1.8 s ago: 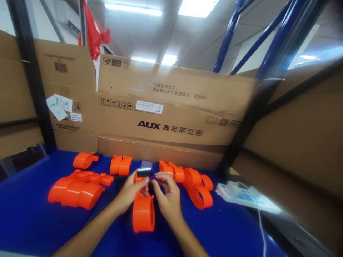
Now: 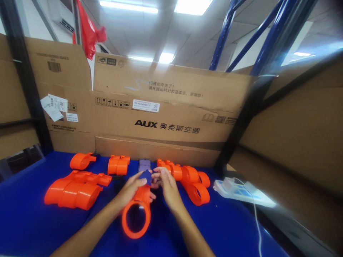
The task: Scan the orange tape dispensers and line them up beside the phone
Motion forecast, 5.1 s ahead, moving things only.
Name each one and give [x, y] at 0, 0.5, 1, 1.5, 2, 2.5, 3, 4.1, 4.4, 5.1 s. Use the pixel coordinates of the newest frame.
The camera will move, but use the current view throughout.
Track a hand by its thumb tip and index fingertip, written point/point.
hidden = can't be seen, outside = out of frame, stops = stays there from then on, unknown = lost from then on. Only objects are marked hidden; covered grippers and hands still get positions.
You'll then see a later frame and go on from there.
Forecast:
orange tape dispenser: [138, 211] [143, 196] [154, 212] [150, 198] [147, 186] [147, 183] [143, 172] [151, 172] [134, 158] [93, 160]
blue plastic side cover: [145, 176] [131, 165] [143, 176] [140, 172] [140, 175] hidden hidden hidden hidden hidden
blue plastic side cover: hidden [161, 183] [172, 173] [153, 173] [155, 174] [157, 178] [152, 181] [170, 166] [160, 152] hidden
left hand: [147, 177]/[151, 171] [134, 165]/[143, 162] [145, 179]/[149, 172] [143, 175]/[144, 167] [145, 177]/[141, 163] [144, 183]/[141, 161] [144, 180]/[138, 167] [157, 194]/[152, 161] [145, 166]/[143, 150] [102, 155]/[97, 151]
right hand: [160, 170]/[156, 173] [161, 190]/[158, 182] [165, 170]/[165, 168] [156, 178]/[154, 167] [156, 181]/[155, 170] [154, 187]/[155, 169] [152, 188]/[155, 171] [171, 177]/[161, 165] [174, 172]/[162, 162] [173, 172]/[161, 171]

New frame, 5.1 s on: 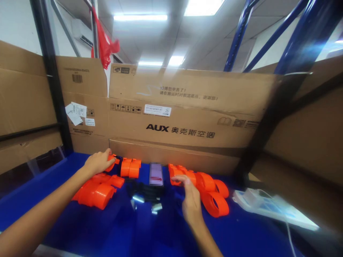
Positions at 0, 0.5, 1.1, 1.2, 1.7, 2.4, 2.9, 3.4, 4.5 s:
orange tape dispenser: [125, 168] [125, 168] [126, 162] [127, 157] [176, 198] [149, 184] [148, 190] [157, 204] [159, 203]
metal cutter blade: hidden hidden hidden hidden hidden hidden [161, 197] [175, 176] [169, 171]
left hand: [115, 158]/[110, 154] [118, 160]/[114, 155] [125, 169]/[132, 154] [126, 164]/[132, 150] [165, 214]/[182, 194] [150, 170]/[152, 172] [148, 168]/[148, 175] [158, 178]/[160, 177] [158, 176]/[156, 175]
right hand: [187, 179]/[174, 177] [189, 180]/[174, 177] [188, 180]/[174, 181] [187, 180]/[173, 182] [184, 173]/[180, 169] [163, 199]/[161, 194] [167, 193]/[166, 196] [181, 176]/[179, 173] [180, 177]/[176, 173]

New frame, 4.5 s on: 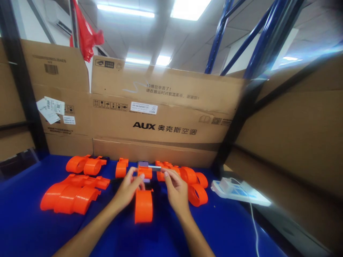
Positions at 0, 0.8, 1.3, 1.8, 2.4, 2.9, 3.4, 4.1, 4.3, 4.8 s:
orange tape dispenser: [144, 200] [142, 204] [134, 194] [127, 185] [128, 186] [129, 187] [143, 204] [140, 211] [138, 206] [137, 205]
metal cutter blade: [155, 167] [147, 168] [139, 161] [131, 155] [132, 155] [134, 157] hidden hidden hidden hidden
black plastic roller piece: hidden hidden hidden hidden hidden hidden [151, 174] [144, 176] [139, 172] [138, 170]
right hand: [165, 172]/[162, 169] [158, 176]/[154, 169] [147, 192]/[143, 185] [142, 198]/[141, 189] [142, 199]/[142, 193] [145, 197]/[145, 192] [155, 180]/[154, 172] [152, 185]/[147, 174] [162, 177]/[157, 168] [161, 189]/[160, 184]

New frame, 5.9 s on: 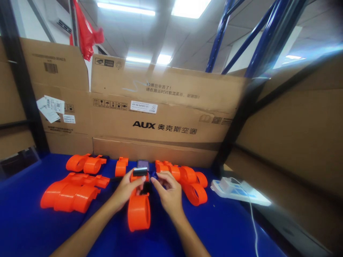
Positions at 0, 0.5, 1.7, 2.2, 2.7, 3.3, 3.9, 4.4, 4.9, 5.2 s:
orange tape dispenser: [139, 206] [139, 204] [136, 225] [137, 217] [136, 203] [143, 205] [151, 203] [155, 195] [153, 192] [151, 189]
blue plastic side cover: [154, 176] [148, 173] [150, 187] [146, 181] [137, 170] [141, 174] [142, 175] [141, 175] [142, 177] hidden
blue plastic side cover: hidden hidden hidden hidden hidden hidden [166, 174] [155, 174] [157, 177] [158, 179]
left hand: [145, 177]/[143, 177] [144, 176]/[141, 177] [148, 193]/[148, 171] [150, 185]/[151, 173] [137, 169]/[144, 166] [142, 173]/[144, 169] [143, 175]/[145, 170] [143, 176]/[142, 167] [146, 178]/[143, 166] [144, 180]/[142, 163]
right hand: [153, 179]/[155, 175] [151, 181]/[149, 172] [155, 178]/[149, 170] [150, 178]/[155, 177] [157, 182]/[164, 190] [163, 178]/[166, 184] [163, 171]/[163, 176] [159, 179]/[153, 168] [155, 183]/[155, 169] [153, 186]/[155, 168]

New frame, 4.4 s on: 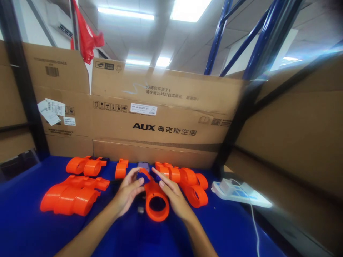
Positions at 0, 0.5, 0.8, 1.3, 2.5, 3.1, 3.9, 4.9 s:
orange tape dispenser: [155, 198] [154, 194] [152, 191] [147, 177] [146, 162] [103, 163] [108, 167] [107, 168]
orange tape dispenser: [122, 169] [122, 169] [122, 169] [122, 169] [122, 169] [122, 169] [122, 169] [151, 173]
blue plastic side cover: [155, 176] [157, 179] [158, 181] [153, 186] [165, 160] hidden hidden hidden
left hand: [143, 178]/[142, 169] [146, 180]/[143, 168] [144, 182]/[142, 165] [146, 186]/[140, 172] [145, 164]/[145, 155] [109, 155]/[97, 157] [121, 161]/[113, 158] [143, 185]/[148, 169]
right hand: [159, 181]/[153, 170] [155, 185]/[155, 171] [153, 188]/[155, 170] [151, 191]/[153, 174] [170, 175]/[158, 169] [170, 176]/[154, 180] [173, 177]/[156, 183] [162, 173]/[168, 162]

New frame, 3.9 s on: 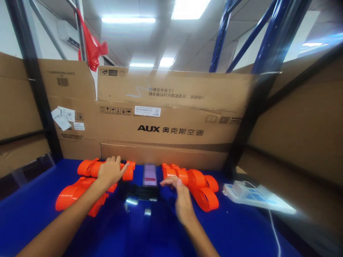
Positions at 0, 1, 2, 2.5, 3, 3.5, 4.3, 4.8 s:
orange tape dispenser: [129, 171] [155, 175] [130, 181] [134, 187] [138, 195] [143, 205] stops
left hand: [127, 164]/[120, 160] [150, 187]/[154, 171] [133, 163]/[137, 173] unknown
right hand: [179, 179]/[162, 185] [168, 175]/[174, 164] [146, 208]/[141, 201] [142, 200]/[140, 196] [168, 172]/[167, 173] [172, 173]/[173, 167] [169, 175]/[171, 171] [169, 176]/[169, 173]

